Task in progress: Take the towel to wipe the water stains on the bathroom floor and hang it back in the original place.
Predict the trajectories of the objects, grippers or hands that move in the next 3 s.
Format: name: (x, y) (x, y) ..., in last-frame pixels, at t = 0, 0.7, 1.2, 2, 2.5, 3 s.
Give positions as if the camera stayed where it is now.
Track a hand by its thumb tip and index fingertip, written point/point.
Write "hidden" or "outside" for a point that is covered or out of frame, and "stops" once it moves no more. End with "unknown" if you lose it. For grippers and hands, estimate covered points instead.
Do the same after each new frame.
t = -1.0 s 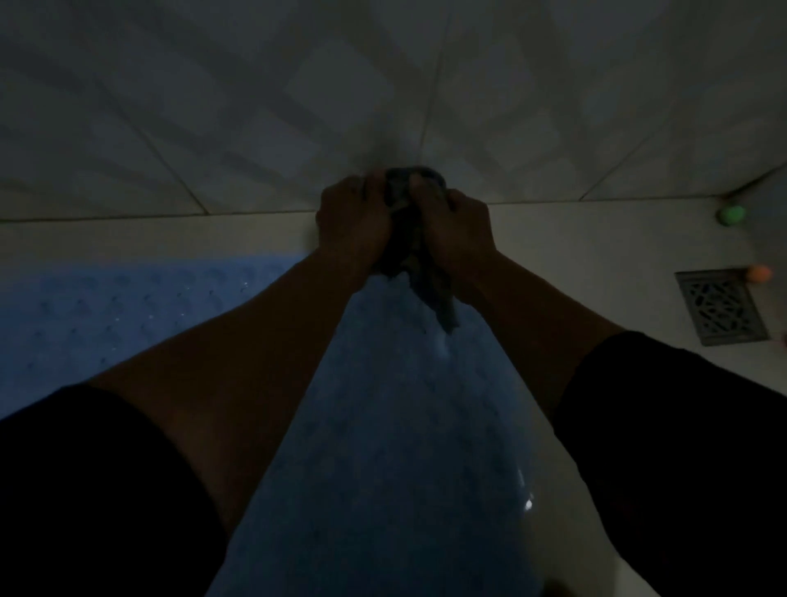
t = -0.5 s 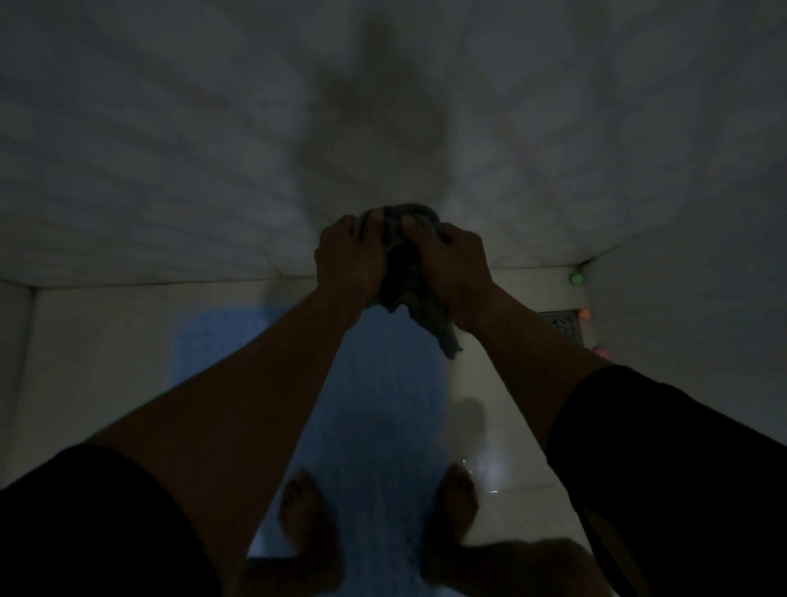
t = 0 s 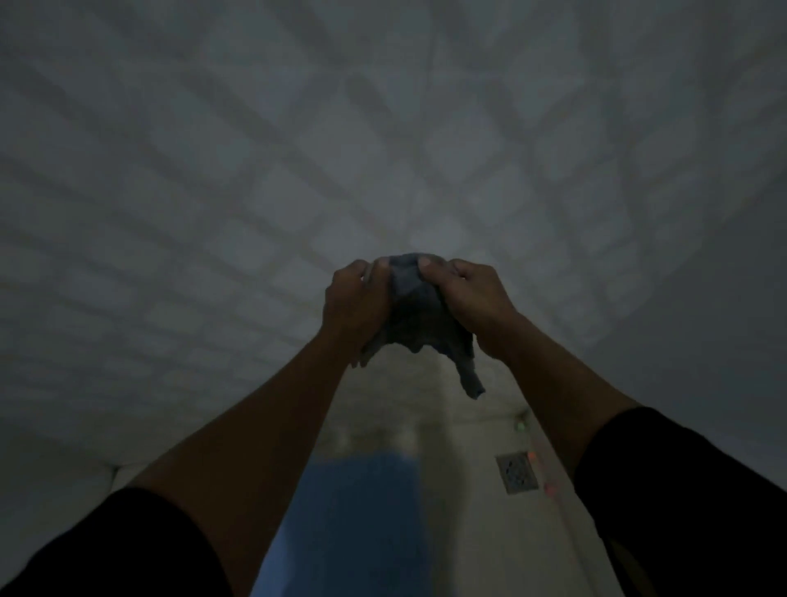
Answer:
gray-blue towel: (416, 310) outside outside outside outside outside
left hand: (381, 258)/(382, 287) outside unknown
right hand: (422, 260)/(427, 291) outside unknown

